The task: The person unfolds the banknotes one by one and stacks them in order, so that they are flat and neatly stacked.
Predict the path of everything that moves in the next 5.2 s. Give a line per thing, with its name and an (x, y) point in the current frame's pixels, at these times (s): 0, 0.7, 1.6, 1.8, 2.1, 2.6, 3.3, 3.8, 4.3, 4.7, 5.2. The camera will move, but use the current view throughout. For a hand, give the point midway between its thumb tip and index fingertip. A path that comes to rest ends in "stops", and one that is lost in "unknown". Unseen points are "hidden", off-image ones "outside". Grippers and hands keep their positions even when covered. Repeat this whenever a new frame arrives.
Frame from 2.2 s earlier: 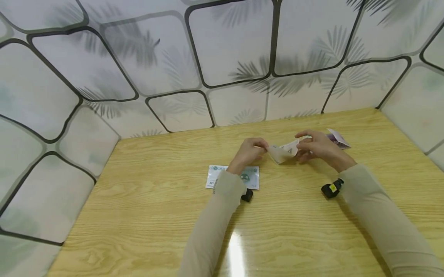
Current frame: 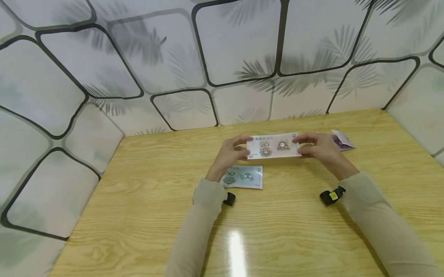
pinkish-brown 20 banknote: (274, 146) (269, 148) (261, 151) (260, 152) (257, 153) (252, 155) (247, 159) (244, 162) (239, 170) (238, 172) (236, 173)
left hand: (251, 146) (246, 148) (239, 151) (237, 151) (235, 152) (230, 155) (225, 157) (222, 159) (219, 163) (219, 165) (218, 167)
right hand: (294, 146) (290, 147) (284, 151) (282, 151) (280, 153) (274, 157) (270, 160) (266, 164) (261, 169) stops

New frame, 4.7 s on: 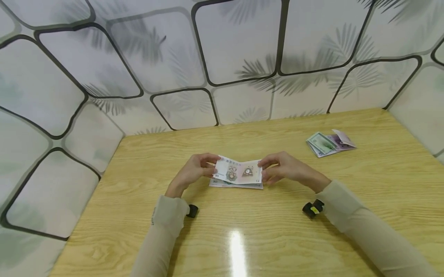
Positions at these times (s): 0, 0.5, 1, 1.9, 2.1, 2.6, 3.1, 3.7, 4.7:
left hand: (219, 165) (218, 167) (213, 166) (212, 165) (219, 161) (238, 156) (249, 154) (260, 152) (269, 152)
right hand: (260, 169) (260, 169) (264, 167) (268, 161) (276, 157) (293, 152) (314, 149) (328, 146) (324, 139)

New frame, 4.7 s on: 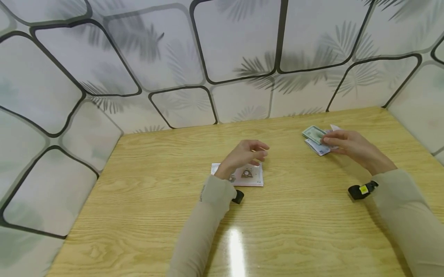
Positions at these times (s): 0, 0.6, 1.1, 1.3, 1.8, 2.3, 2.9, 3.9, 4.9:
blue 10 banknote: (321, 148) (327, 147) (324, 151) (321, 153) (315, 156) (309, 153) (307, 149) (293, 143) (282, 143)
folded green banknote: (315, 135) (317, 137) (314, 139) (313, 140) (305, 137) stops
left hand: (267, 151) (292, 154) (308, 154) (310, 154) (307, 155) (304, 143) (289, 137) (267, 138) (256, 139)
right hand: (323, 138) (330, 135) (329, 141) (326, 144) (318, 147) (314, 142) (316, 143) (315, 139) (304, 140)

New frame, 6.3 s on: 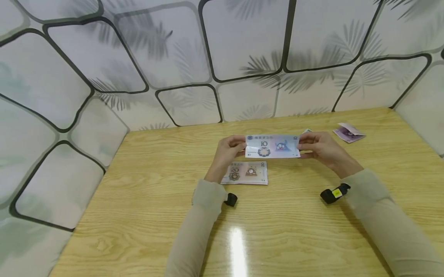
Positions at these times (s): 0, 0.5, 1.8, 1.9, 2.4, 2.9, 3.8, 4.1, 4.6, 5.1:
blue 10 banknote: (273, 146) (268, 148) (253, 153) (252, 153) (248, 155) (245, 158) (241, 167) stops
left hand: (246, 142) (242, 143) (236, 150) (235, 150) (228, 151) (226, 153) (225, 163) stops
right hand: (296, 144) (290, 144) (274, 151) (273, 151) (269, 153) (266, 157) (263, 163) (262, 164) (263, 164) (265, 162)

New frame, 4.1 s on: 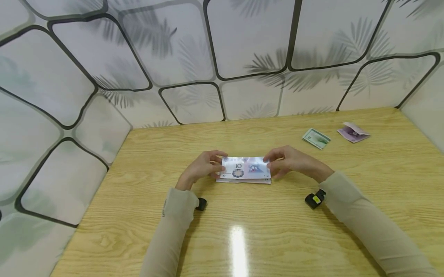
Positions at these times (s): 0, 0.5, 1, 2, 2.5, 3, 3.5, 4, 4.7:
left hand: (227, 162) (225, 161) (225, 161) (223, 155) (245, 147) (272, 139) (294, 137) (316, 135) (324, 135)
right hand: (265, 164) (267, 163) (268, 162) (280, 150) (304, 143) (329, 137) (352, 129) (374, 124) (371, 130)

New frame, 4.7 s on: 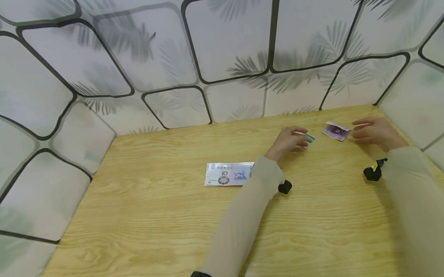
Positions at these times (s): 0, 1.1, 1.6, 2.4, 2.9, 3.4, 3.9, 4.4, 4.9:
purple 5 banknote: (336, 132) (332, 145) (321, 149) (299, 139) (290, 135) (282, 136) (275, 136) (268, 138) (264, 141)
left hand: (307, 134) (305, 132) (301, 136) (279, 130) (268, 128) (257, 130) (252, 129) (246, 130) (243, 133)
right hand: (351, 128) (325, 129) (313, 134) (310, 139) (306, 135) (302, 132) (296, 130) (288, 130) (283, 133)

